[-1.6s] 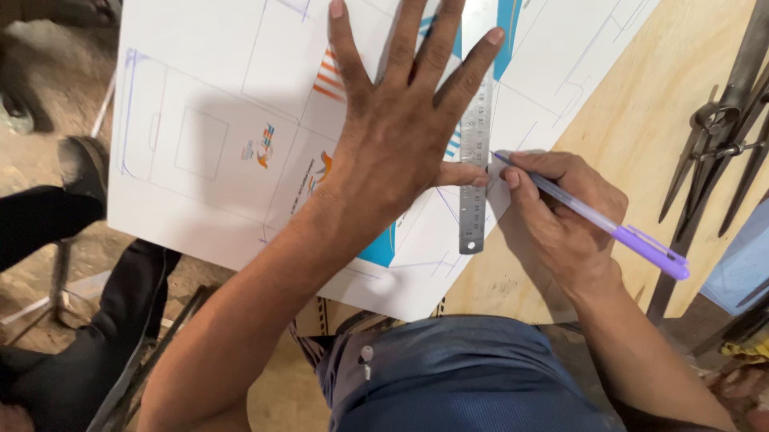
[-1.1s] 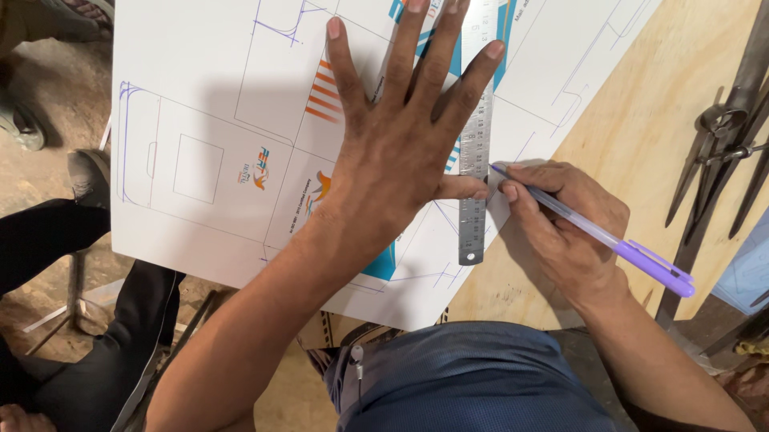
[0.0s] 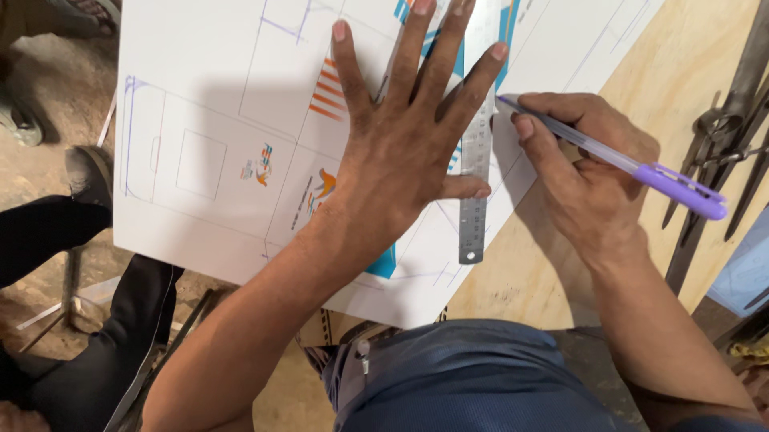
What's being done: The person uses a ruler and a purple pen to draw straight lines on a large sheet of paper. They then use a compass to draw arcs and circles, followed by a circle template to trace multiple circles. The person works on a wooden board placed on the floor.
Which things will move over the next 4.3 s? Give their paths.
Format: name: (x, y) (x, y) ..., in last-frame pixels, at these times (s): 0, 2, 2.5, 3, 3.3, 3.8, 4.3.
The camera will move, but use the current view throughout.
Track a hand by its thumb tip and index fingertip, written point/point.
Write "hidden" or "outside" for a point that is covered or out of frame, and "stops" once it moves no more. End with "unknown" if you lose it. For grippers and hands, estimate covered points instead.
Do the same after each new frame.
large printed paper sheet: (324, 132) hidden outside outside outside outside outside
steel ruler: (479, 114) outside (539, 57) (571, 45) (569, 51) (562, 50) (569, 59)
purple pen: (615, 157) (621, 268) (741, 247) (723, 242) (710, 254) (696, 256) outside
right hand: (520, 114)/(532, 96) (592, 229)/(628, 181) (659, 163)/(673, 138) (633, 158)/(649, 142) (622, 162)/(638, 150) (611, 164)/(631, 149) (635, 136)/(667, 115)

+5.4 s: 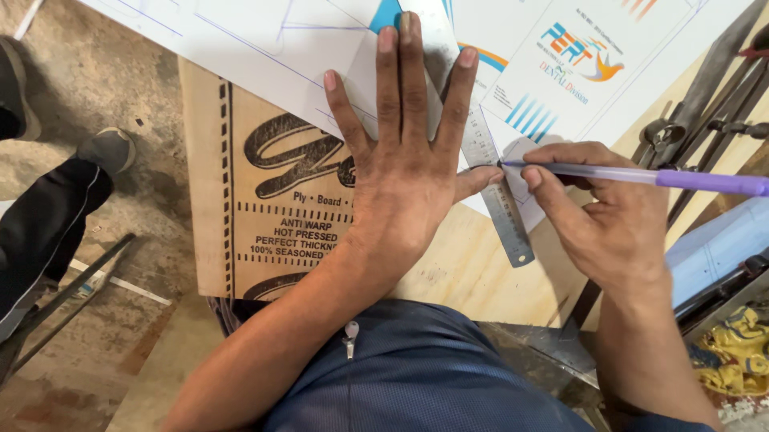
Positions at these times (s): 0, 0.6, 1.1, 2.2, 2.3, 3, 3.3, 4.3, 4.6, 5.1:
large printed paper sheet: (463, 48) (410, 71) (260, 14) (297, 69) stops
steel ruler: (466, 108) (421, 73) (667, 27) hidden hidden (625, 175) stops
purple pen: (637, 175) (511, 251) (639, 202) (569, 228) stops
small metal divider compass: (655, 156) (655, 156) (655, 156) (430, 32) (358, 21) (249, 21) (247, 22) (246, 25) (250, 29) (252, 24)
left hand: (502, 188)/(462, 57) (444, 136)/(407, 12) outside (375, 82)/(369, 21) (394, 66)/(385, 9) (309, 31)/(312, 50) (320, 28)/(316, 47) (310, 40)/(301, 42) (316, 37)/(292, 45) (318, 29)/(291, 53)
right hand: (530, 172)/(539, 158) (490, 215)/(487, 201) (628, 174)/(643, 152) (495, 36)/outside (447, 7)/outside (390, 42)/(368, 3) (382, 19)/outside (387, 32)/(377, 5) (375, 31)/(368, 6) (382, 33)/(382, 9)

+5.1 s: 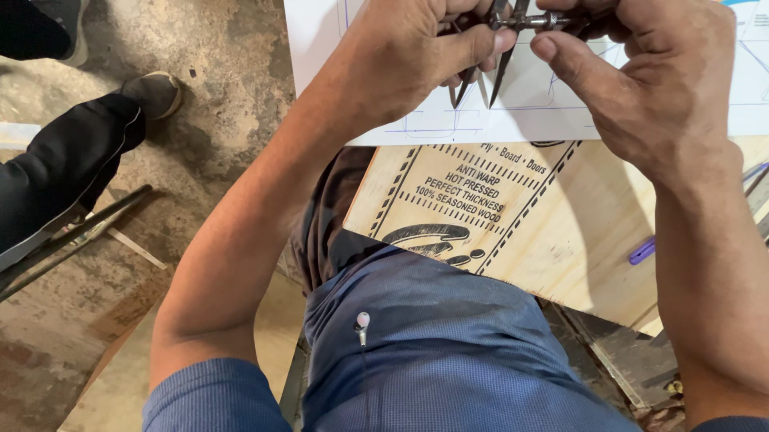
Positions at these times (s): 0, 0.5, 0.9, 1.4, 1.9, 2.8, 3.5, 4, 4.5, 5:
small metal divider compass: (505, 24) (508, 29) (503, 33) (499, 33) (503, 29) (640, 84) (659, 78) (648, 85) (643, 87) (654, 70)
left hand: (508, 38)/(469, 56) (500, 50)/(489, 54) (495, 50)/(472, 64) (497, 45)/(470, 59) (500, 46)/(467, 61) (584, 110)/(585, 102) (593, 120)/(584, 115) (592, 116)/(583, 111) (590, 115)/(590, 105) (590, 104)/(585, 95)
right hand: (561, 49)/(566, 29) (557, 47)/(562, 31) (549, 56)/(555, 39) (536, 46)/(541, 43) (540, 50)/(550, 50) (659, 73)/(679, 84) (681, 52)/(672, 68) (678, 75)/(680, 77) (667, 79)/(683, 72) (666, 49)/(673, 62)

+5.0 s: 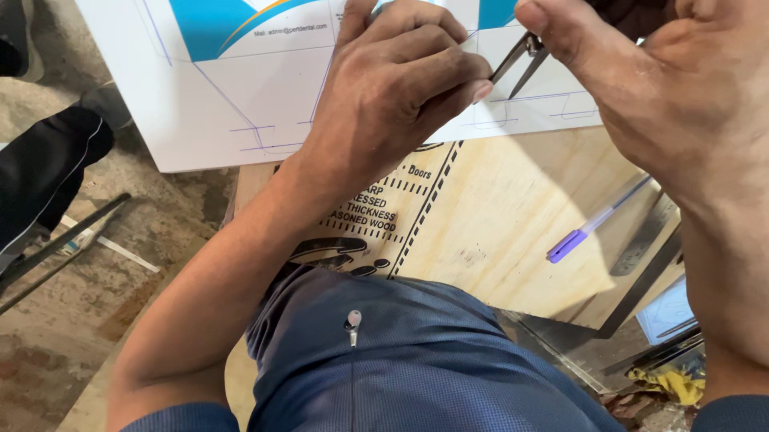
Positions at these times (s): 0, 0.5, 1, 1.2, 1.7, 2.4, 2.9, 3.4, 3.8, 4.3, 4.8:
small metal divider compass: (533, 46) (473, 67) (465, 60) (460, 58) (460, 68) (525, 43) (531, 52) (527, 72) (556, 51) (562, 60) (558, 53)
left hand: (475, 91)/(471, 80) (463, 88)/(447, 83) (446, 76)/(416, 83) (443, 77)/(397, 89) (444, 91)/(420, 81) (473, 91)/(471, 85) (480, 94)/(472, 88) (473, 101)/(472, 91) (495, 88)/(495, 79) (503, 92)/(501, 84) (502, 88)/(500, 75)
right hand: (540, 20)/(555, 33) (487, 47)/(505, 56) (454, 25)/(480, 33) (459, 26)/(478, 40) (473, 48)/(508, 43) (529, 18)/(535, 21) (542, 28)/(550, 42) (532, 55)/(562, 35) (581, 58)/(605, 32) (597, 56)/(610, 35) (592, 55)/(601, 52)

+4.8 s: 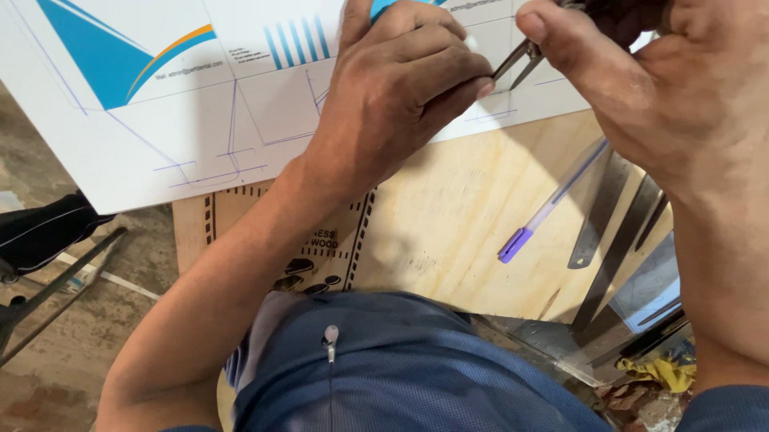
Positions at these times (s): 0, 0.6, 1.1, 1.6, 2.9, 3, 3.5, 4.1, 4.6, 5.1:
small metal divider compass: (532, 49) (512, 60) (525, 43) (518, 46) (531, 80) (533, 78) (558, 68) (588, 48) (596, 52) (591, 48)
left hand: (478, 89)/(475, 76) (497, 98)/(496, 61) (517, 67)/(489, 74) (518, 66)/(497, 65) (480, 112)/(478, 99) (481, 110)/(475, 100) (511, 82)/(526, 45) (557, 77)/(548, 65) (571, 78)/(548, 74) (570, 77)/(545, 83)
right hand: (567, 49)/(577, 45) (534, 60)/(551, 23) (574, 40)/(558, 43) (570, 46)/(563, 48) (544, 70)/(563, 46) (550, 76)/(561, 50) (569, 58)/(583, 34) (621, 69)/(617, 53) (624, 67)/(628, 58) (628, 65)/(618, 66)

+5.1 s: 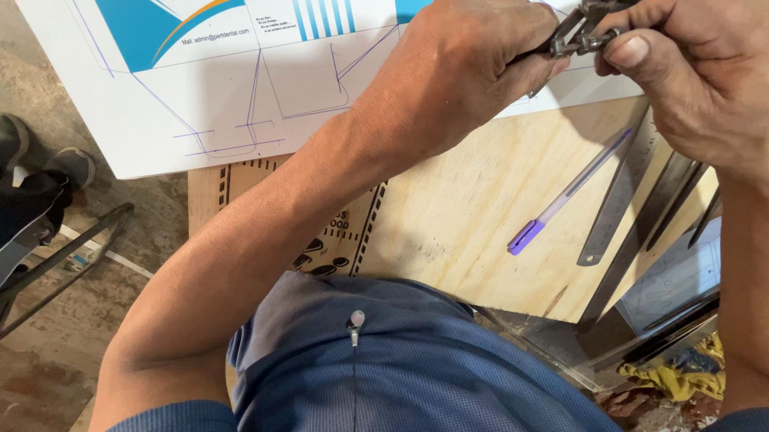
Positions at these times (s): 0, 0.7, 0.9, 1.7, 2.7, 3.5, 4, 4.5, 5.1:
steel ruler: (634, 168) (634, 168) (634, 168) (634, 168) (634, 168) (475, 60) (423, 30) (418, 7) (420, 15)
purple pen: (570, 192) (570, 192) (570, 192) (570, 192) (570, 192) (694, 197) (579, 149) (559, 147) (581, 116)
small metal divider compass: (577, 34) (566, 49) (573, 56) (500, 68) (739, 134) (686, 148) stops
left hand: (558, 62)/(534, 68) (535, 84)/(552, 40) (481, 84)/(490, 62) (451, 112)/(453, 101) (560, 213)/(576, 181) (476, 183)/(473, 70) (453, 163)/(438, 6) (454, 157)/(448, 1) (455, 161)/(450, 2)
right hand: (612, 50)/(602, 55) (563, 75)/(591, 29) (556, 67)/(596, 16) (481, 44)/outside (729, 130)/outside (610, 148)/(606, 147) (492, 125)/(508, 114) (481, 123)/(494, 111) (495, 111)/(508, 98)

